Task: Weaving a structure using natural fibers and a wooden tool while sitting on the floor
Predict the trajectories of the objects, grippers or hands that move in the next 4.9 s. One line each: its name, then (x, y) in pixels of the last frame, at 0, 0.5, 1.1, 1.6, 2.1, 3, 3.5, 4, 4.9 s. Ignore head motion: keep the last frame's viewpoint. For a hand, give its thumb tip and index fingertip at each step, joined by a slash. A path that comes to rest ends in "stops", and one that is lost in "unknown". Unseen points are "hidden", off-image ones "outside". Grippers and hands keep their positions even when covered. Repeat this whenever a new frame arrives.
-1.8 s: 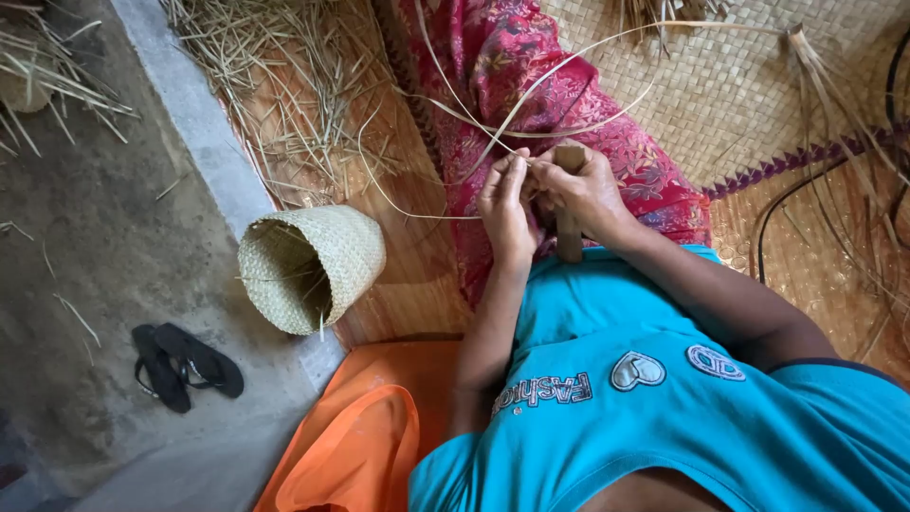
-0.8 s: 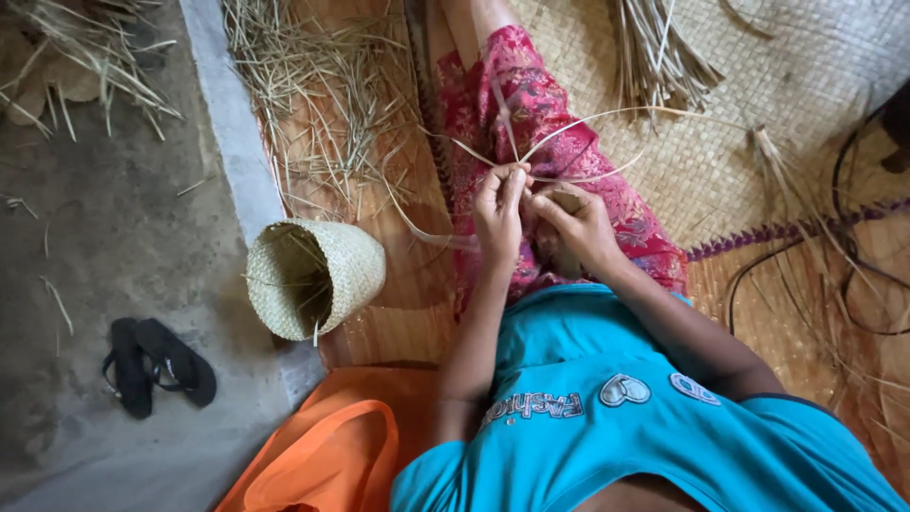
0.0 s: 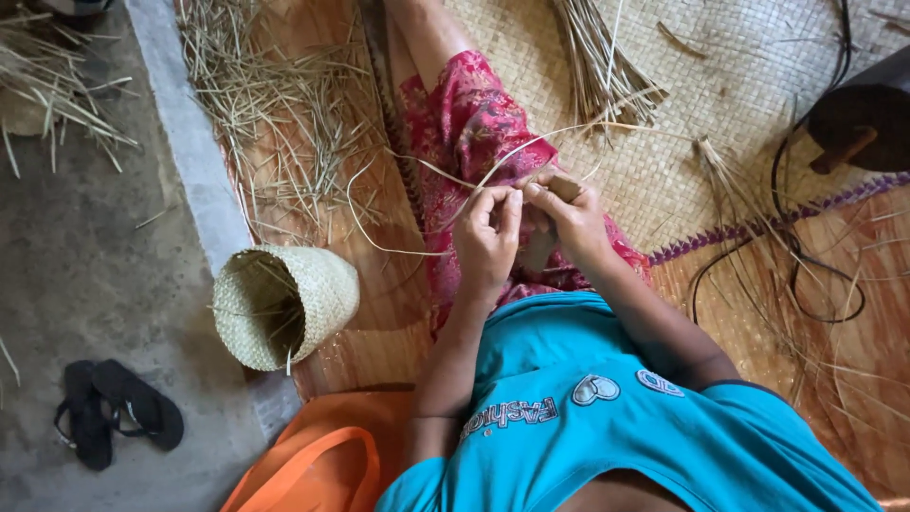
flat wooden tool: (543, 232) (546, 232) (546, 234) (553, 224) (567, 244) (552, 242) (557, 246) (548, 249) (557, 245)
long thin fiber strip: (562, 171) (556, 156) (559, 156) (555, 152) (530, 158) (481, 170) (486, 174) (483, 173) (493, 173)
left hand: (517, 195)/(518, 204) (535, 197)/(532, 204) (527, 195)/(530, 201) (538, 203)/(538, 213) (522, 202)/(522, 196) (510, 190)/(512, 192) (513, 197)/(514, 197) (503, 193)/(506, 191) (515, 193)/(519, 192)
right hand: (528, 188)/(528, 191) (538, 185)/(535, 183) (539, 187)/(534, 186) (548, 180)/(538, 181) (537, 221)/(532, 230) (535, 207)/(531, 203) (534, 217)/(538, 216) (526, 218)/(528, 216) (535, 203)/(535, 204)

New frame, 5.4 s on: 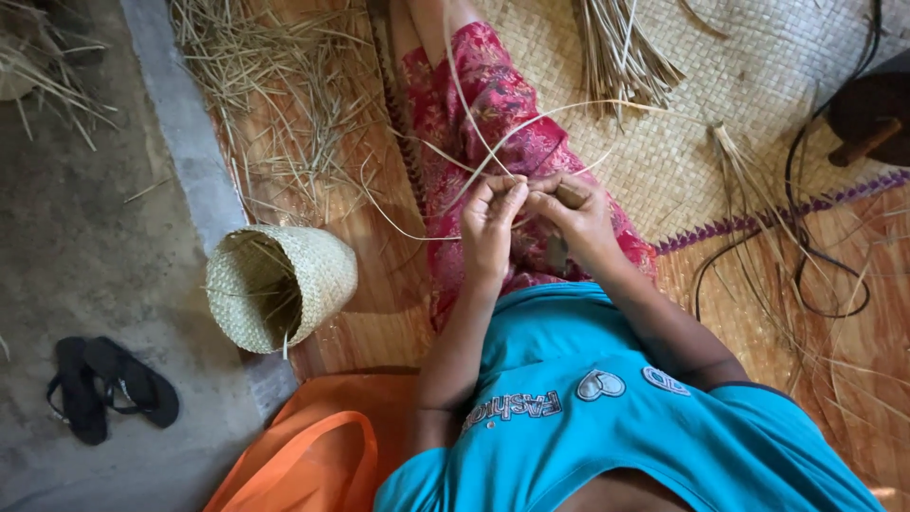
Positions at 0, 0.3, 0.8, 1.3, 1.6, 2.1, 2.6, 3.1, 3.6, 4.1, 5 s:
flat wooden tool: (563, 228) (555, 219) (568, 210) (626, 160) (670, 143) (709, 132) (589, 222) (562, 209) (559, 213) (558, 207) (565, 216)
long thin fiber strip: (495, 156) (498, 153) (518, 158) (567, 157) (568, 156) (559, 155) (538, 172) (561, 155) (564, 163) (554, 159) (555, 167)
left hand: (521, 187)/(521, 183) (512, 180)/(516, 175) (515, 195)/(521, 195) (500, 228)/(498, 227) (457, 226)/(462, 225) (399, 227)/(398, 227) (521, 185)/(522, 180) (530, 182)/(538, 192) (526, 185)/(531, 191) (534, 187)/(531, 184) (538, 192)/(538, 186)
right hand: (533, 200)/(533, 194) (520, 206)/(520, 198) (525, 194)/(524, 179) (632, 96)/(631, 104) (696, 79)/(688, 73) (753, 67)/(745, 67) (554, 196)/(559, 195) (546, 177)/(547, 181) (555, 178)/(553, 179) (555, 175)/(552, 181) (561, 176)/(560, 179)

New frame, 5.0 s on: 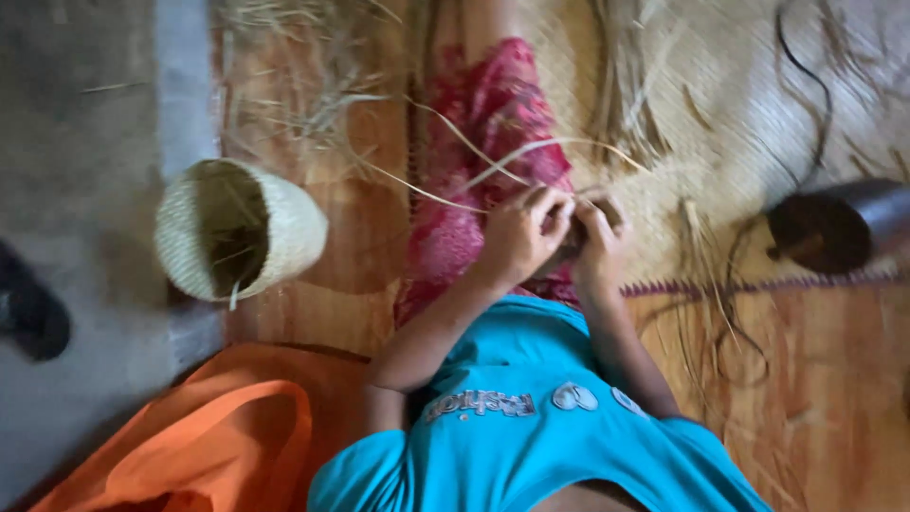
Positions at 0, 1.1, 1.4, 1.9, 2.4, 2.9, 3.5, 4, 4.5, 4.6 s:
flat wooden tool: (576, 239) (592, 228) (593, 230) (580, 228) (583, 222) (584, 221) (574, 222) (585, 242) (577, 256) (576, 253)
long thin fiber strip: (586, 192) (591, 188) (592, 189) (573, 194) (567, 194) (568, 193) (562, 192) (563, 188) stops
left hand: (569, 209)/(571, 204) (567, 204)/(567, 200) (564, 204)/(573, 203) (550, 215)/(550, 212) (546, 212)/(545, 215) (549, 219)/(549, 215) (545, 211)/(540, 209) (549, 223)/(553, 219) stops
right hand: (584, 202)/(580, 204) (568, 209)/(566, 216) (569, 210)/(568, 217) (560, 217)/(564, 221) (561, 222)/(554, 223) (560, 216)/(558, 217) (552, 214)/(555, 215) (556, 219)/(561, 218) stops

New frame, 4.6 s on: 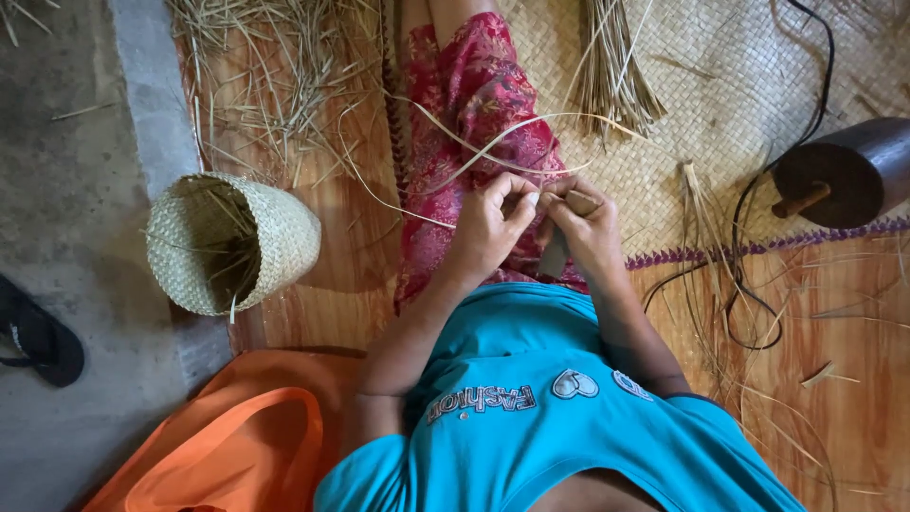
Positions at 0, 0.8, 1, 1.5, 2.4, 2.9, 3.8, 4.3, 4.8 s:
flat wooden tool: (563, 235) (542, 219) (548, 220) (547, 228) (542, 233) (543, 245) (527, 247) (549, 245) (549, 246)
long thin fiber strip: (545, 164) (539, 136) (538, 142) (530, 142) (527, 133) (491, 138) (527, 174) (563, 187) (564, 186)
left hand: (532, 201)/(536, 197) (532, 173)/(535, 169) (531, 178)/(531, 172) (524, 173)/(529, 181) (528, 175)/(533, 178) (499, 155)/(501, 157) (515, 188)/(520, 190) (539, 213)/(539, 212) (539, 210)/(540, 218)
right hand: (543, 201)/(542, 200) (534, 199)/(529, 193) (530, 198)/(525, 197) (523, 206)/(520, 201) (540, 188)/(540, 192) (528, 216)/(525, 221) (511, 228)/(507, 223) (547, 208)/(543, 204) (547, 207)/(544, 207)

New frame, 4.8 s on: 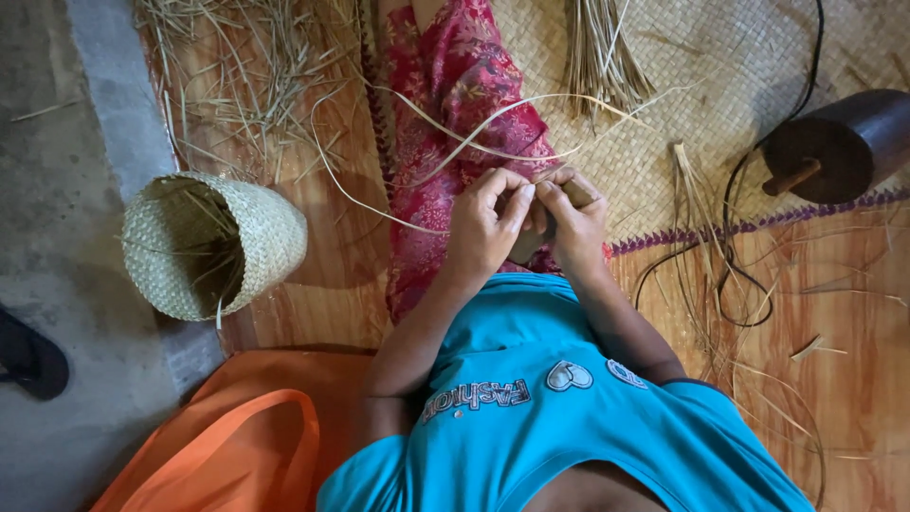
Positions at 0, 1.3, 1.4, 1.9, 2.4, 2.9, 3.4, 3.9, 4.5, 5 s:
long thin fiber strip: (557, 162) (561, 150) (561, 150) (561, 148) (544, 148) (514, 151) (497, 153) (501, 155) (502, 149) (510, 162)
left hand: (531, 189)/(533, 197) (538, 184)/(538, 185) (539, 186)/(541, 185) (541, 189)/(540, 187) (532, 198)/(528, 199) (525, 182)/(527, 180) (514, 178)/(513, 174) (523, 179)/(523, 174) (516, 172)/(517, 174) (517, 190)/(513, 185)
right hand: (540, 184)/(537, 184) (550, 175)/(547, 172) (552, 174)/(547, 170) (550, 170)/(547, 167) (544, 175)/(537, 178) (527, 204)/(520, 198) (530, 198)/(524, 196) (532, 193)/(534, 196) (531, 193)/(531, 195) (520, 200)/(521, 202)

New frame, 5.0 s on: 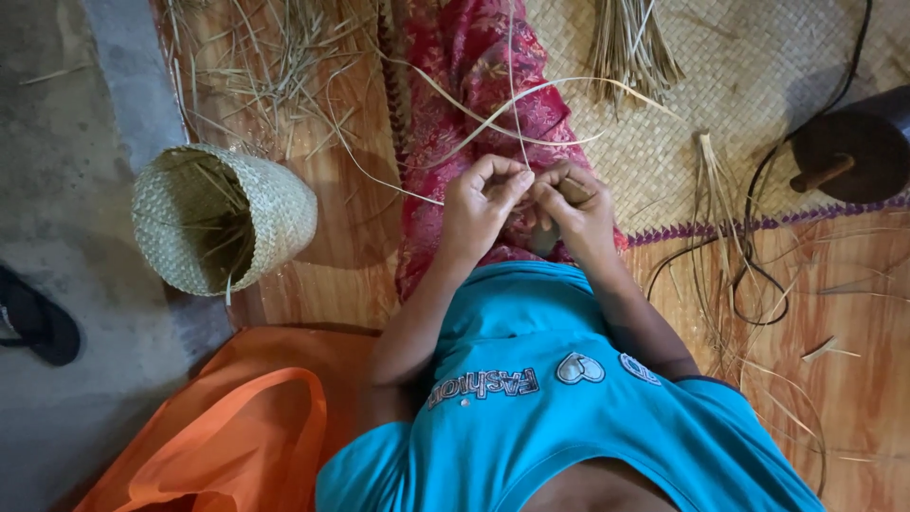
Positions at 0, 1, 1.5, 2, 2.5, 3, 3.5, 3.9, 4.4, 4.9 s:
flat wooden tool: (556, 220) (568, 220) (568, 227) (568, 224) (576, 211) (567, 201) (562, 207) stops
long thin fiber strip: (523, 149) (528, 161) (535, 170) (532, 168) (543, 158) (546, 146) (558, 140) (564, 134) (568, 140) (567, 143)
left hand: (530, 179)/(526, 173) (527, 194)/(530, 194) (529, 202)/(536, 203) (535, 205)/(538, 205) (533, 193)/(535, 186) (538, 181)/(535, 178) (547, 177)/(545, 168) (543, 177)/(545, 167) (540, 179)/(543, 173) (540, 181)/(545, 181)
right hand: (533, 189)/(534, 192) (528, 192)/(524, 182) (543, 201)/(540, 200) (539, 199)/(538, 201) (553, 182)/(549, 187) (556, 165)/(557, 163) (558, 157)/(558, 161) (549, 167)/(558, 161) (554, 164)/(560, 161) (549, 172)/(555, 165)

